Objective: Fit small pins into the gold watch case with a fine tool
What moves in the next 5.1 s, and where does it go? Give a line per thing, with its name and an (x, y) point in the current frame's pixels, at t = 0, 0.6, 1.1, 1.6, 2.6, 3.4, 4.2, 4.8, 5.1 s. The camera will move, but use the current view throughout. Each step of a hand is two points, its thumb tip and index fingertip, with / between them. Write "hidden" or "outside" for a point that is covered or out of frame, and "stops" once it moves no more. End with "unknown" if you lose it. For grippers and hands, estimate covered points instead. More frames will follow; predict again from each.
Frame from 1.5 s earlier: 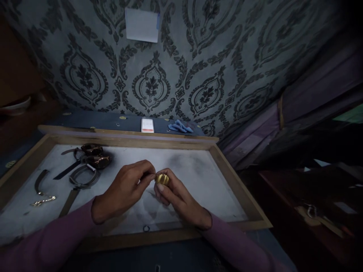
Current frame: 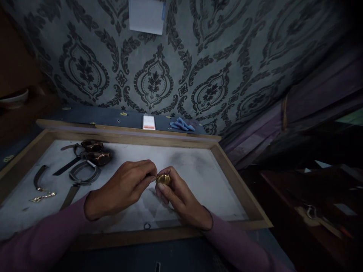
gold watch case: (164, 179) (163, 180) (164, 179) (165, 180) (167, 179) (185, 170) stops
left hand: (154, 177)/(154, 185) (155, 176)/(154, 183) (155, 176)/(155, 183) (156, 177)/(155, 185) (157, 177)/(157, 185) (179, 166)/(177, 176) (173, 166)/(173, 175) (176, 166)/(174, 173) (176, 166)/(174, 172)
right hand: (160, 183)/(158, 183) (159, 185)/(158, 184) (159, 183)/(159, 182) (160, 183)/(159, 183) (163, 182)/(161, 182) (183, 173)/(178, 172) (184, 168)/(177, 170) stops

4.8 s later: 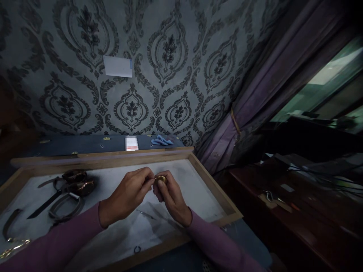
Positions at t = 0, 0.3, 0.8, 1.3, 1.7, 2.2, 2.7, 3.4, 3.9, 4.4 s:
left hand: (153, 179)/(152, 186) (153, 180)/(152, 185) (155, 182)/(153, 184) (153, 181)/(152, 187) (150, 181)/(151, 188) (148, 183)/(153, 189) (145, 186)/(156, 184) (144, 186)/(155, 184) (141, 186)/(155, 185) (145, 185)/(155, 183)
right hand: (159, 179)/(155, 183) (159, 180)/(155, 183) (159, 180)/(155, 183) (156, 179)/(154, 186) (153, 182)/(153, 184) (150, 182)/(153, 186) stops

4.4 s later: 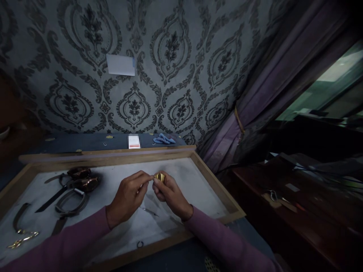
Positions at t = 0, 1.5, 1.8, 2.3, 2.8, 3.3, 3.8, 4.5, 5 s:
left hand: (148, 182)/(158, 181) (154, 178)/(153, 182) (155, 179)/(154, 182) (154, 180)/(153, 184) (154, 181)/(154, 185) (154, 181)/(153, 185) (152, 184)/(152, 185) (154, 185)/(155, 189) (154, 185)/(155, 189)

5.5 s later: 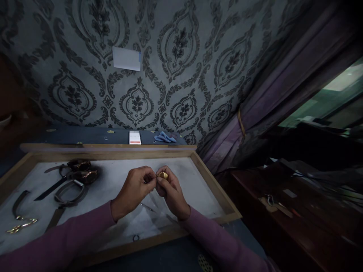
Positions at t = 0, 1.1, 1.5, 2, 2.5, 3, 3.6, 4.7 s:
left hand: (155, 180)/(156, 185) (156, 181)/(157, 186) (157, 181)/(157, 185) (158, 180)/(158, 185) (160, 181)/(160, 185) (160, 181)/(159, 185) (162, 180)/(160, 181) (157, 181)/(168, 178)
right hand: (157, 177)/(159, 177) (158, 177)/(161, 178) (161, 172)/(159, 174) (160, 173)/(159, 175) (160, 176)/(161, 175) (160, 176)/(161, 176) (164, 171)/(161, 174) (166, 171)/(163, 173)

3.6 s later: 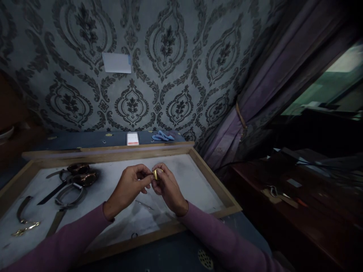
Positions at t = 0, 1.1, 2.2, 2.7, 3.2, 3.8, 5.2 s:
left hand: (155, 177)/(153, 178) (150, 178)/(160, 175) (150, 176)/(160, 176) (150, 176)/(161, 176) (147, 176)/(160, 177) (146, 174)/(157, 177) (149, 174)/(150, 173)
right hand: (156, 168)/(154, 171) (157, 167)/(156, 170) (154, 174)/(155, 170) (154, 174)/(155, 170) (153, 175)/(155, 171) stops

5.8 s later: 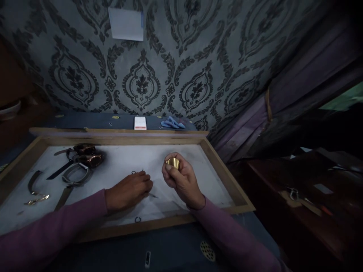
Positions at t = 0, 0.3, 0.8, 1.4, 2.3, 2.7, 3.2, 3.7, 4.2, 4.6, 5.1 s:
gold watch case: (173, 163) (174, 164) (175, 164) (172, 165) (172, 165) (172, 165) (170, 166) (166, 167) stops
slim silver pin tool: (152, 195) (154, 193) (151, 160) (158, 167) (146, 161) (146, 165) (149, 168) (152, 168) stops
left hand: (148, 191)/(147, 194) (144, 189)/(147, 195) (151, 164)/(152, 167) (158, 172)/(162, 173) (150, 164)/(148, 169) (153, 170)/(146, 171) (155, 173)/(155, 179) (155, 173)/(160, 175) (154, 173)/(163, 176) (153, 174)/(161, 179) (155, 173)/(160, 180)
right hand: (165, 163)/(166, 161) (166, 163)/(167, 162) (167, 163)/(168, 162) (164, 165)/(165, 164) (164, 165)/(165, 165) (164, 164)/(165, 164) (162, 166)/(163, 166) (158, 167)/(160, 167) stops

